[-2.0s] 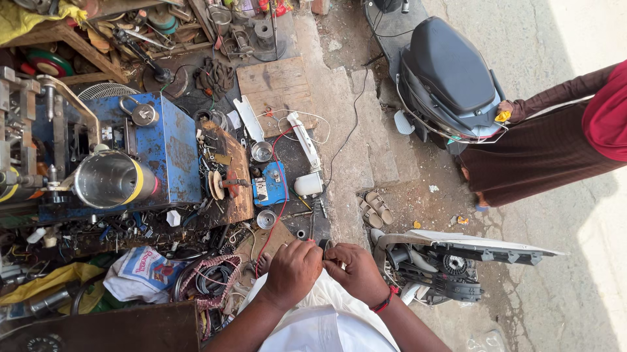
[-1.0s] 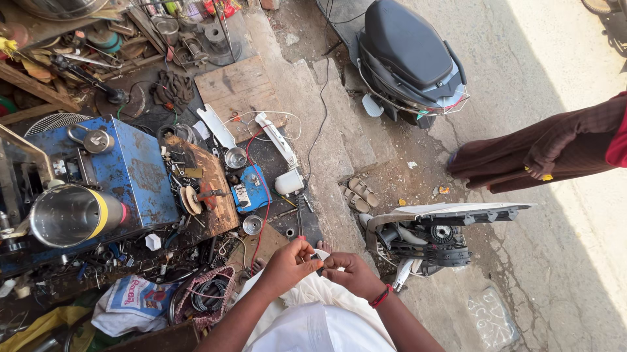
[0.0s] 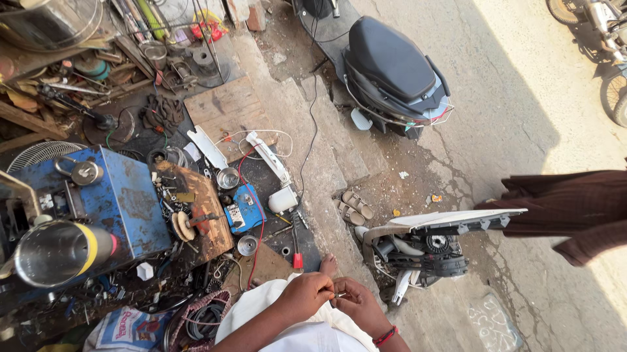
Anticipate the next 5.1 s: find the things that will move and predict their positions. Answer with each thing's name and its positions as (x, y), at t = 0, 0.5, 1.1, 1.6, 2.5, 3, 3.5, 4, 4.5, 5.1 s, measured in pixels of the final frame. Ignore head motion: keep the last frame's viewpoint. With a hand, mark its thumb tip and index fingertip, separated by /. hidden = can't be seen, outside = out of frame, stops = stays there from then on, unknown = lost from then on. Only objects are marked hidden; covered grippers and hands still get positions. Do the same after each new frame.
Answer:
small black capacitor with wire leads: (334, 293) (378, 285) (387, 229) (369, 149) (342, 55) (281, 24) (231, 27) (229, 21) (267, 52) (303, 79)
left hand: (332, 296)/(328, 292) (375, 281)/(371, 281) (385, 222)/(378, 220) (364, 134)/(361, 139) (281, 149)/(284, 162) (244, 65)/(244, 71) (228, 33)/(223, 38) (221, 27)/(220, 29) (266, 60)/(263, 61) (301, 88)/(299, 89)
right hand: (332, 302)/(329, 293) (379, 289)/(374, 275) (381, 227)/(377, 224) (361, 146)/(357, 148) (335, 50)/(334, 51) (275, 24)/(271, 24) (228, 31)/(224, 33) (227, 31)/(226, 35) (240, 37)/(244, 43) (267, 64)/(267, 67)

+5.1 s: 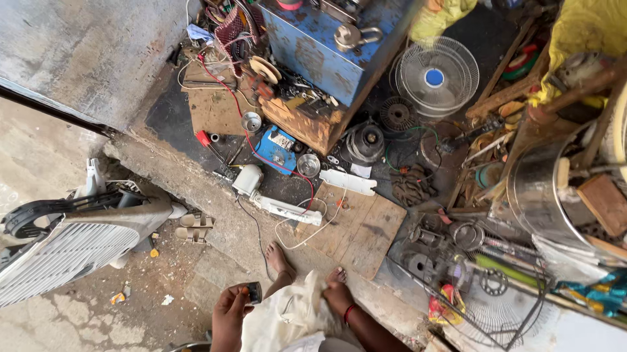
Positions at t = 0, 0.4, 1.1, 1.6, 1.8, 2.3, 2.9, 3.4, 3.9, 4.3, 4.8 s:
small black capacitor with wire leads: (252, 292) (226, 274) (223, 268) (237, 264) (242, 267) (259, 257) (264, 215) (241, 177) (243, 216) (279, 222) (305, 220)
left hand: (246, 279)/(251, 279) (220, 261)/(225, 261) (220, 253)/(225, 254) (232, 255)/(237, 254) (236, 259)/(241, 257) (255, 249)/(257, 246) (259, 216)/(260, 215) (236, 180)/(236, 179) (237, 216)/(237, 215) (278, 221)/(278, 222) (299, 216)/(300, 218)
right hand: (313, 285)/(313, 284) (312, 254)/(309, 249) (284, 299)/(286, 298) (276, 298)/(277, 297) (270, 296)/(271, 294) (358, 223)/(364, 220) (347, 199)/(358, 185) (342, 192)/(353, 175) unknown

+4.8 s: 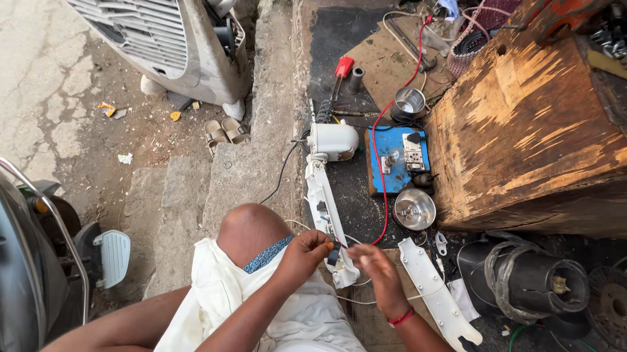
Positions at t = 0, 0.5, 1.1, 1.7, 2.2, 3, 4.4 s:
small black capacitor with wire leads: (333, 255) (337, 253) (335, 257) (335, 260) (335, 258) (340, 273) (338, 236)
left hand: (335, 241)/(333, 246) (339, 241)/(336, 244) (333, 245)/(334, 249) (331, 251)/(333, 256) (332, 251)/(333, 254) (340, 269)/(337, 273) (329, 233)/(324, 228)
right hand: (359, 251)/(349, 239) (332, 249)/(328, 232) (337, 261)/(333, 251) (338, 262)/(336, 260) (340, 261)/(336, 260) (343, 272)/(340, 274) (337, 230)/(339, 234)

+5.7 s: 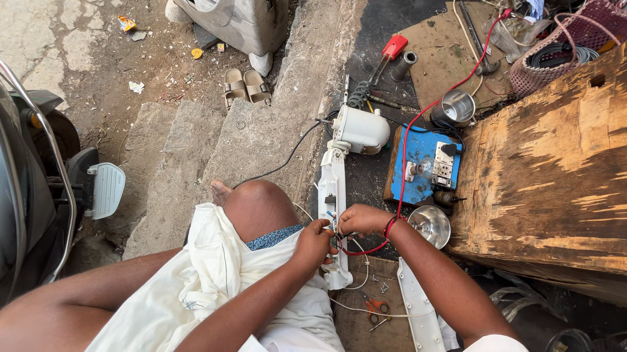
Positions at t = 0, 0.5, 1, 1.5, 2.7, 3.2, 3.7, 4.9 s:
small black capacitor with wire leads: (340, 233) (338, 231) (339, 232) (340, 232) (339, 229) (351, 230) (343, 231) (356, 224)
left hand: (329, 232)/(333, 216) (330, 229)/(332, 216) (330, 229)/(333, 217) (328, 231)/(332, 217) (335, 228)/(330, 213) (345, 227)/(347, 223) (341, 229)/(340, 234) (331, 228)/(329, 215)
right hand: (334, 231)/(336, 237) (331, 228)/(336, 234) (333, 231)/(335, 237) (335, 227)/(338, 235) (331, 223)/(340, 234) (343, 216)/(337, 227) (344, 232)/(338, 225) (346, 225)/(344, 216)

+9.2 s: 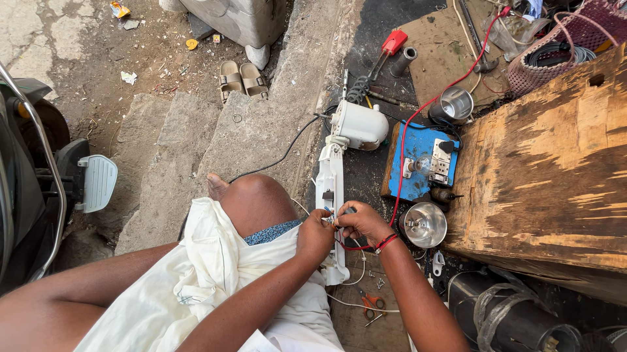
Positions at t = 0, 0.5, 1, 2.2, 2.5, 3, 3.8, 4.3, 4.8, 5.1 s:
left hand: (332, 220)/(329, 209) (328, 223)/(329, 208) (336, 223)/(337, 225) (341, 213)/(339, 222) (341, 215)/(341, 222) (344, 216)/(341, 223) (343, 217)/(337, 215) (344, 216)/(341, 216) (341, 217)/(346, 214) (340, 219)/(344, 214)

